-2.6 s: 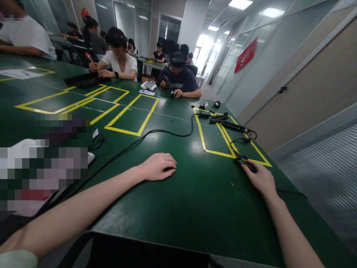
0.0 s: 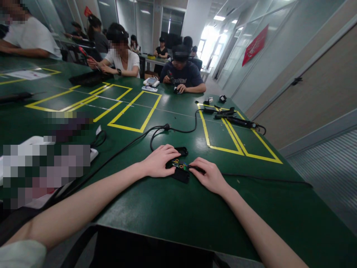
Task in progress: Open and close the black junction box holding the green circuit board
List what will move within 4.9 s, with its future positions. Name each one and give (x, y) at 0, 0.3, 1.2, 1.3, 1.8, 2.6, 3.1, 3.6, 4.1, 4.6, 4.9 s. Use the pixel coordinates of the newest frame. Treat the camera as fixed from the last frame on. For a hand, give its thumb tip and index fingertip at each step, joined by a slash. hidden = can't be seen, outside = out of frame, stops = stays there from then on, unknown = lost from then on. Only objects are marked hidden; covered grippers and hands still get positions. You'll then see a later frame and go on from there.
green circuit board with black power cord: (180, 165) (181, 165) (183, 160) (182, 163) (179, 167) (177, 171) stops
black junction box lid: (180, 151) (180, 151) (180, 151) (180, 151) (180, 151) (180, 151) (180, 151) (182, 152) (181, 161) stops
left hand: (191, 168)/(200, 158) (191, 167)/(198, 162) (190, 151)/(187, 156) (190, 152)/(184, 158) (188, 154)/(178, 163) (189, 155)/(179, 162) (190, 160)/(182, 166) (192, 158)/(192, 153) (188, 158)/(189, 154) (190, 158)/(192, 156) (193, 157)/(190, 157)
right hand: (207, 168)/(204, 170) (207, 168)/(204, 168) (213, 164)/(209, 165) (212, 166)/(208, 168) (208, 169)/(205, 171) (206, 167)/(205, 171) (207, 168)/(200, 168) (207, 165)/(202, 155) (206, 167)/(204, 159) stops

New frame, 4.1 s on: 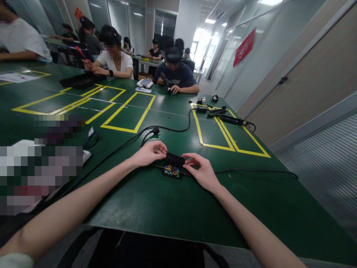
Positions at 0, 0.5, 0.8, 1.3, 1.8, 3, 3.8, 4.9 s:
black junction box base: (172, 175) (172, 175) (172, 175) (173, 174) (173, 174) (177, 170) (179, 172) hidden
black junction box lid: (175, 160) (175, 161) (175, 161) (174, 169) (173, 168) (178, 165) (179, 167) hidden
left hand: (183, 157)/(184, 154) (184, 158)/(186, 155) (186, 156)/(184, 156) (189, 156)/(182, 163) (186, 183)/(188, 168) (192, 176)/(185, 169) (191, 173)/(189, 165) (182, 155)/(185, 154)
right hand: (200, 165)/(197, 158) (201, 166)/(198, 158) (201, 166)/(197, 159) (198, 178)/(196, 173) (195, 179)/(194, 169) (194, 174)/(193, 168) (196, 178)/(195, 168) unknown

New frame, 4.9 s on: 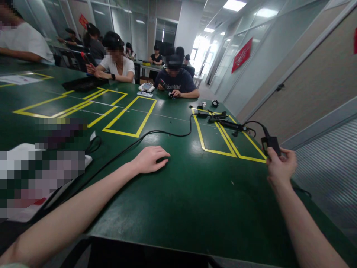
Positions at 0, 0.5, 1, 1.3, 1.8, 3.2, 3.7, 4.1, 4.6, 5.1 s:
green circuit board with black power cord: hidden hidden (253, 160) (259, 163) (257, 157) (260, 158) (249, 161) (239, 163) (226, 166) (179, 199)
black junction box base: hidden (254, 161) (250, 162) (252, 161) (252, 157) (251, 162) (239, 164) (229, 165) (216, 167) (168, 206)
black junction box lid: hidden (255, 158) (255, 155) (258, 157) (256, 154) hidden hidden hidden (219, 158) (170, 182)
left hand: (184, 160)/(187, 159) (185, 163)/(187, 162) (186, 164)/(187, 164) (185, 164)/(187, 165) (186, 165)/(187, 167) (186, 165)/(187, 168) (186, 165)/(187, 167) (186, 165)/(187, 167) (187, 166)/(187, 168) (194, 182)/(188, 171)

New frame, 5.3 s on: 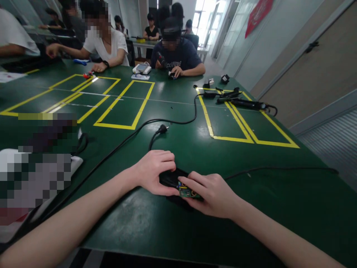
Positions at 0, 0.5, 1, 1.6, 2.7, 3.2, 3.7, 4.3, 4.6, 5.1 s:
green circuit board with black power cord: (189, 191) (198, 188) (194, 171) (191, 160) (179, 159) (179, 159) (179, 158) (178, 165) (179, 155) (178, 157)
black junction box lid: (173, 176) (183, 167) (181, 159) (172, 150) (177, 150) stops
left hand: (199, 194)/(188, 177) (196, 187)/(195, 168) (194, 175)/(192, 158) (193, 165)/(185, 148) (191, 164)/(191, 147) (184, 161)/(180, 162) (185, 156)/(174, 163) (182, 170)/(172, 167) (187, 158)/(175, 161) (185, 161)/(176, 162)
right hand: (200, 197)/(194, 182) (205, 193)/(204, 182) (207, 175)/(204, 161) (225, 161)/(232, 167) (211, 160)/(217, 167) (213, 158)/(219, 167) (214, 157)/(220, 167) (214, 166)/(219, 173) (215, 157)/(218, 165) (214, 157)/(217, 166)

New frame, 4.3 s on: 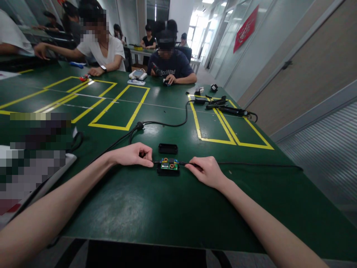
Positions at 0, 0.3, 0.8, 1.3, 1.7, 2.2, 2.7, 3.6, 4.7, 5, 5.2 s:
green circuit board with black power cord: (169, 164) (171, 155) (169, 157) (168, 168) (168, 168) (166, 167) (167, 165) (166, 167) (166, 170) (166, 170) (165, 174)
left hand: (172, 167)/(163, 165) (177, 157)/(166, 160) (175, 159)/(168, 161) (172, 169)/(164, 168) (173, 169)/(166, 169) (172, 166)/(170, 167) (176, 163)/(177, 155) (177, 163)/(182, 161) (178, 155)/(183, 144) (178, 156)/(176, 152) (178, 152)/(176, 150)
right hand: (202, 164)/(207, 171) (204, 156)/(206, 165) (202, 157)/(206, 165) (201, 164)/(208, 174) (200, 163)/(207, 174) (198, 163)/(197, 168) (198, 163)/(197, 166) (197, 167)/(189, 163) (193, 173)/(186, 164) (193, 174)/(186, 165) (196, 169)/(189, 157)

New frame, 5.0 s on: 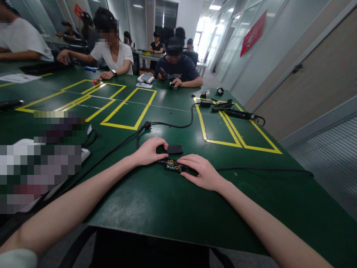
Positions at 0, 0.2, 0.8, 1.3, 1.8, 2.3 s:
black junction box lid: (174, 150) (174, 151) (177, 166) (175, 166) (178, 165) (179, 163)
left hand: (184, 155)/(182, 151) (184, 152)/(182, 150) (187, 167)/(188, 160) (188, 175)/(194, 165) (188, 169)/(193, 161) (194, 170)/(192, 161)
right hand: (198, 173)/(191, 164) (201, 169)/(195, 157) (204, 169)/(195, 163) (199, 177)/(195, 165) (198, 174)/(194, 162) (200, 170)/(195, 162)

